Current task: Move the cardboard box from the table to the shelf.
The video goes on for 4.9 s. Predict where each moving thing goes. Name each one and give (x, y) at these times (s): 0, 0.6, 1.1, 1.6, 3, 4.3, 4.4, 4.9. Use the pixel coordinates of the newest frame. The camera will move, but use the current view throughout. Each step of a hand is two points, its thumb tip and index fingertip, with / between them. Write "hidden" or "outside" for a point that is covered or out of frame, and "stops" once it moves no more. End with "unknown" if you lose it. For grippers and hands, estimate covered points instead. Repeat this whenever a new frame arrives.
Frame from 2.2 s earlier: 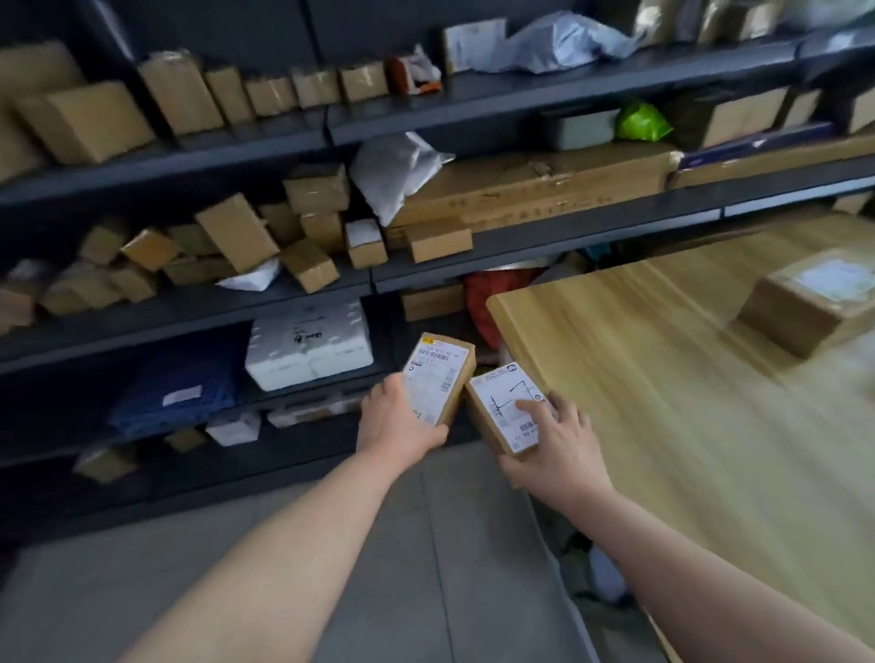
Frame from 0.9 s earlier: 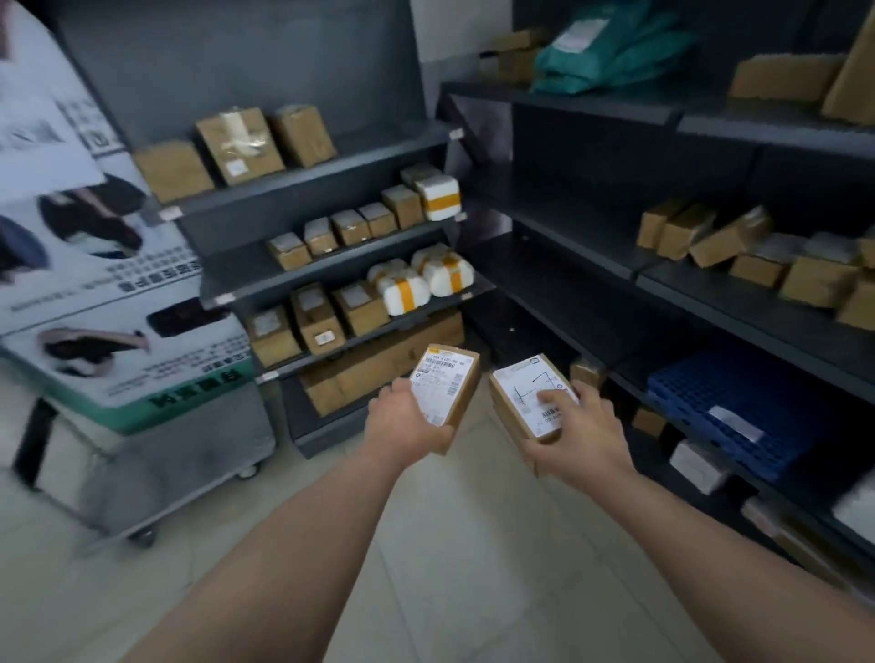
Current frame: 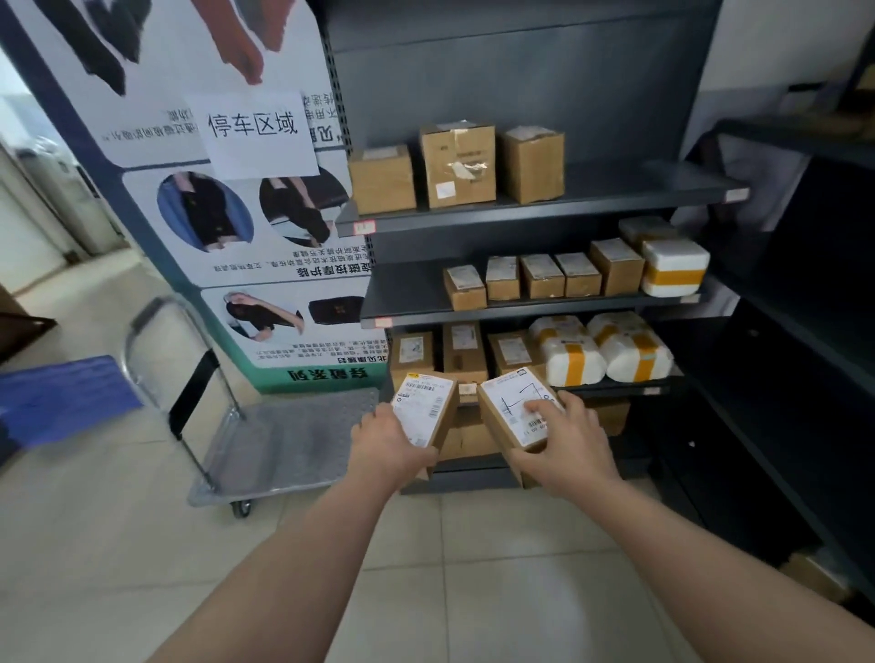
small cardboard box with yellow-marked label: (424, 409) (347, 317) (375, 268) (383, 261) (355, 279) hidden hidden hidden
small cardboard box with label marked 1-7: (518, 407) (412, 312) (412, 259) (415, 258) (388, 272) hidden hidden hidden
left hand: (434, 448)/(389, 412) (366, 358)/(332, 337) (389, 306)/(366, 290) (403, 300)/(388, 289) (446, 403)/(470, 391) unknown
right hand: (507, 447)/(528, 396) (416, 351)/(434, 317) (410, 296)/(425, 274) (420, 300)/(423, 275) (486, 459)/(508, 441) unknown

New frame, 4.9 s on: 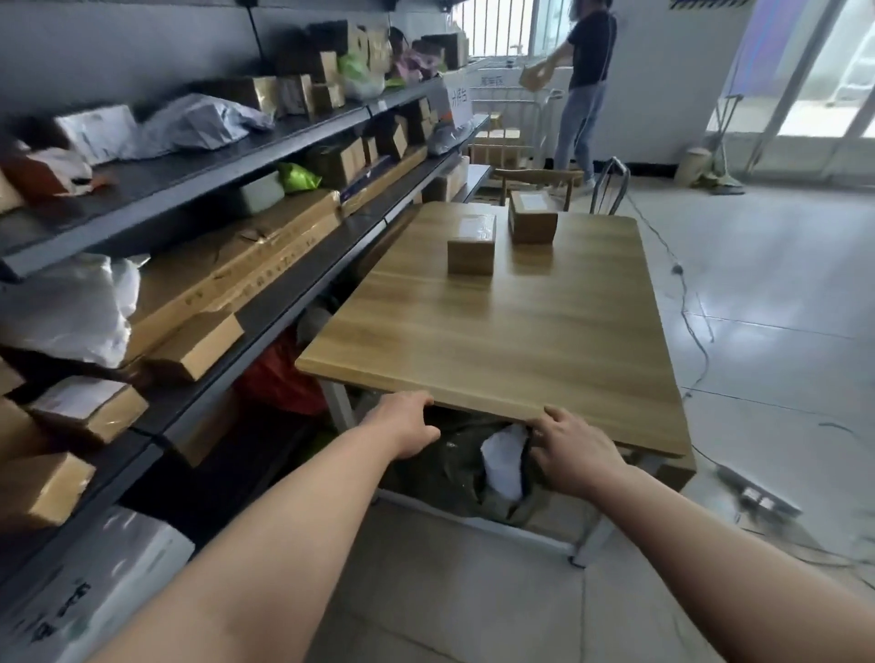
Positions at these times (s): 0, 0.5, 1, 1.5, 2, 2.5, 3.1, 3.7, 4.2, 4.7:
taped cardboard box marked 1-6: (472, 243) (472, 243) (472, 243) (472, 243) (474, 237) (474, 249) (492, 306) (497, 327) (498, 323) (447, 381)
left hand: (439, 427)/(433, 396) (458, 319)/(450, 300) (470, 271)/(461, 259) (460, 239)/(458, 232) (463, 242)/(463, 232) (462, 258)/(460, 243) (488, 324)/(476, 302) (490, 335)/(469, 309) (487, 329)/(467, 305) (447, 398)/(408, 379)
right hand: (533, 445)/(529, 414) (527, 331)/(528, 313) (523, 276)/(521, 264) (495, 246)/(499, 238) (482, 240)/(489, 232) (483, 254)/(490, 246) (516, 313)/(516, 299) (512, 326)/(514, 304) (510, 325)/(512, 303) (481, 381)/(455, 351)

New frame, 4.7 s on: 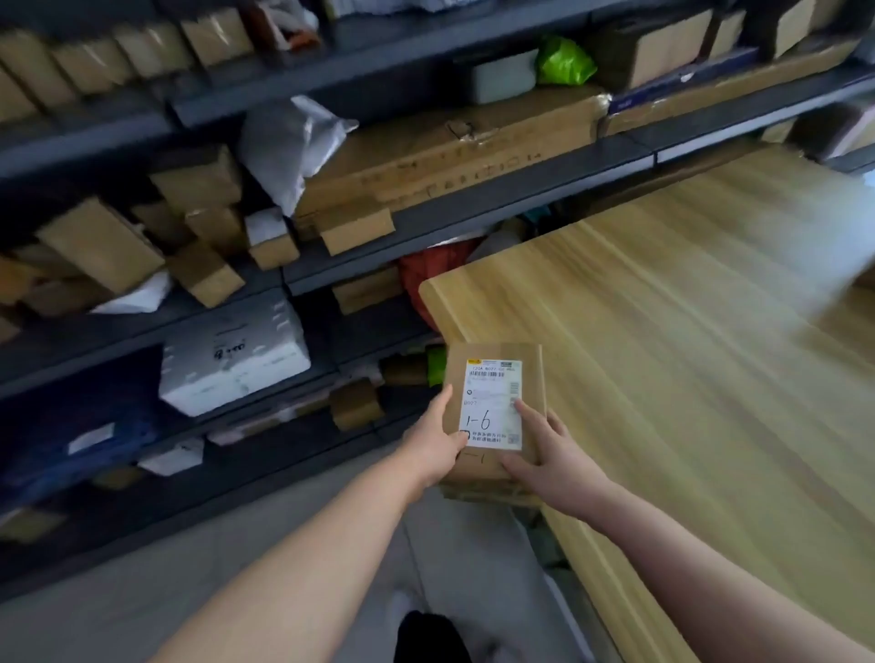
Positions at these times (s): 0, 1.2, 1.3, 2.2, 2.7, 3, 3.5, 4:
taped cardboard box marked 1-6: (494, 414) outside outside hidden hidden hidden hidden hidden
right hand: (501, 454)/(516, 393) outside unknown

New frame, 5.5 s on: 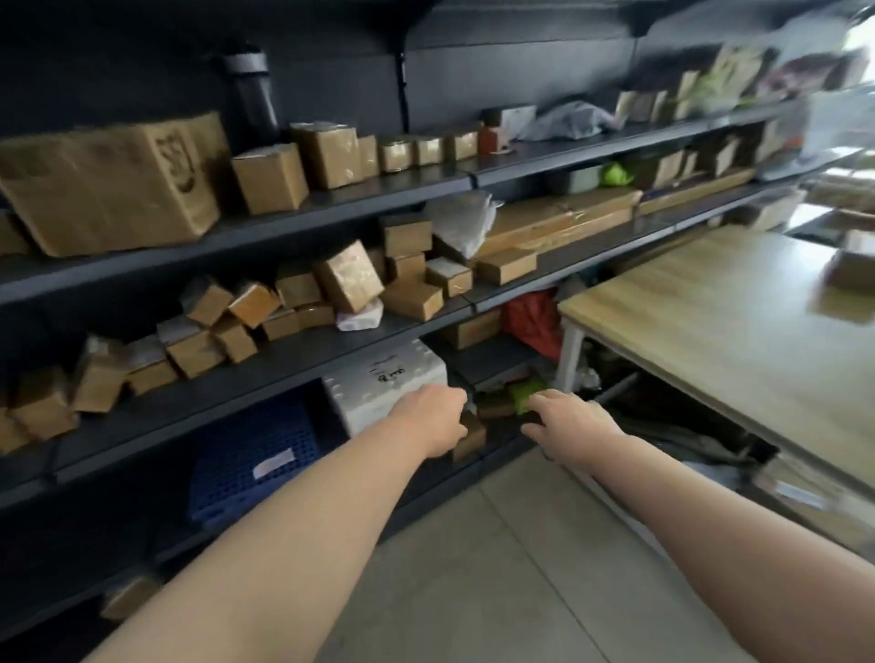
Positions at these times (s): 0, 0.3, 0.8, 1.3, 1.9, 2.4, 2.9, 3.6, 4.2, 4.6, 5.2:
plain cardboard box marked 1-6: (855, 262) (855, 262) (855, 262) (855, 262) (855, 262) (855, 262) (855, 262) (868, 258) (861, 285) (854, 311) (838, 361)
left hand: (463, 426)/(460, 407) (579, 384)/(576, 367) (670, 338)/(678, 324) (752, 324)/(756, 308) (863, 298)/(852, 285) outside/(869, 254) (869, 257)/(855, 251) (858, 253)/(853, 245) (846, 282)/(844, 271) (835, 308)/(837, 294) (824, 362)/(821, 344)
right hand: (519, 422)/(518, 400) (633, 389)/(633, 372) (727, 367)/(739, 361) (838, 345)/(854, 340) outside outside outside outside outside (874, 318)/outside (873, 377)/(871, 365)

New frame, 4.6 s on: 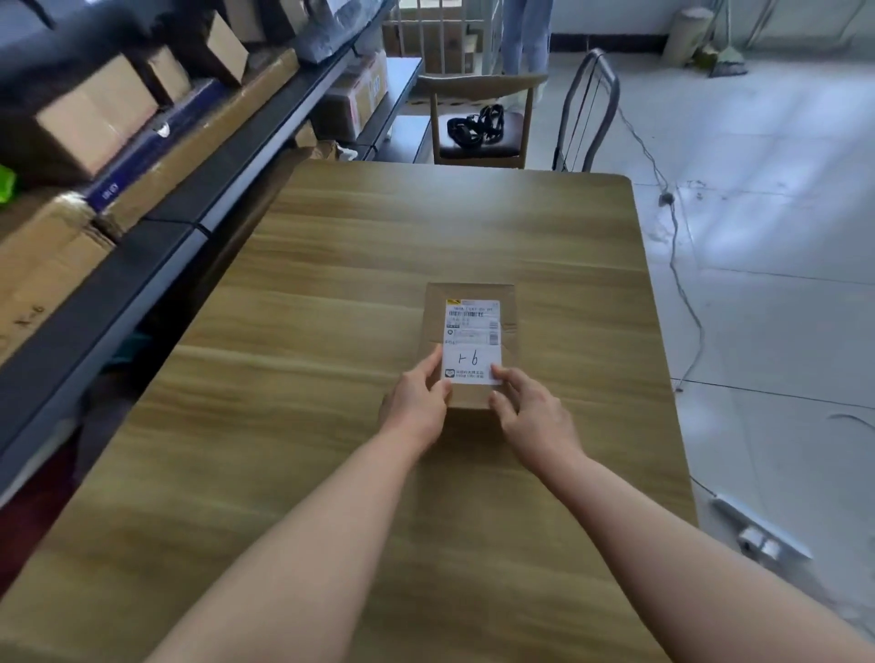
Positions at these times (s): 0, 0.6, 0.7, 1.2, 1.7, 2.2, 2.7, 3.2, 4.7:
plain cardboard box marked 1-6: (470, 349) (487, 557) (490, 598) (492, 638) (495, 628) outside hidden hidden hidden
left hand: (446, 379)/(439, 341) (465, 635)/(447, 565) outside/(450, 608) outside/(415, 618) outside/(399, 615) outside unknown
right hand: (495, 392)/(494, 364) (540, 652)/(526, 593) outside/(533, 637) outside/(542, 606) outside/(535, 589) outside unknown

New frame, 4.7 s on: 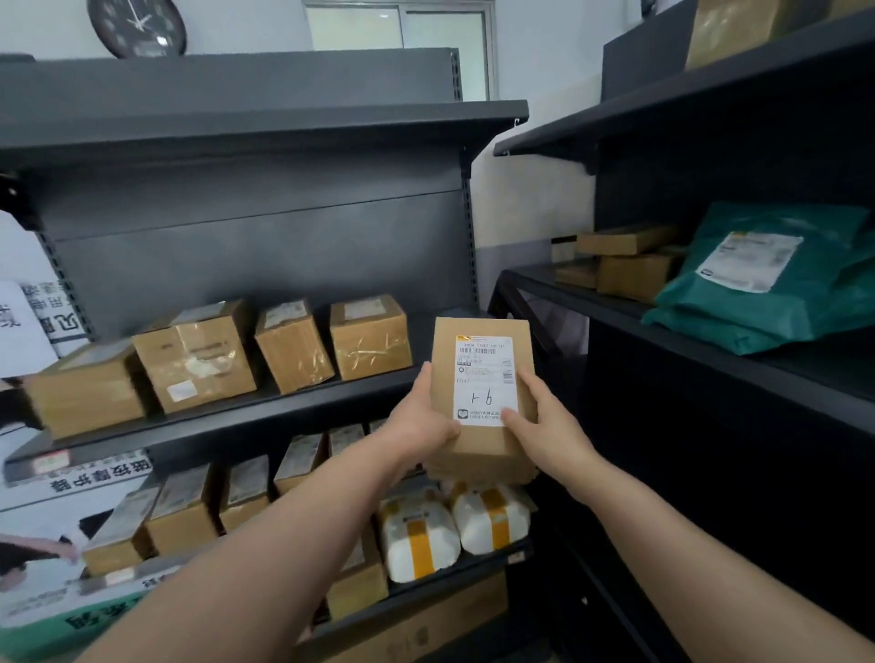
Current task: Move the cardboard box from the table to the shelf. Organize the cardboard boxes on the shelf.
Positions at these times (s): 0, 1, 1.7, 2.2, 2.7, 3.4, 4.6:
taped cardboard box marked 1-6: (370, 335) (370, 335) (372, 326) (381, 318) (376, 315) (366, 320) hidden
plain cardboard box marked 1-6: (481, 394) (452, 335) (456, 331) (459, 319) (462, 320) (462, 320) hidden
left hand: (457, 423)/(438, 362) (439, 331)/(436, 293) (372, 354)/(383, 301) (372, 359)/(378, 304) (285, 372)/(291, 311) (193, 420)/(194, 372) (92, 584)/(129, 521)
right hand: (505, 405)/(520, 359) (476, 305)/(475, 292) (464, 350)/(443, 308) (434, 344)/(413, 307) (353, 357)/(339, 312) (264, 391)/(239, 359) (198, 532)/(180, 488)

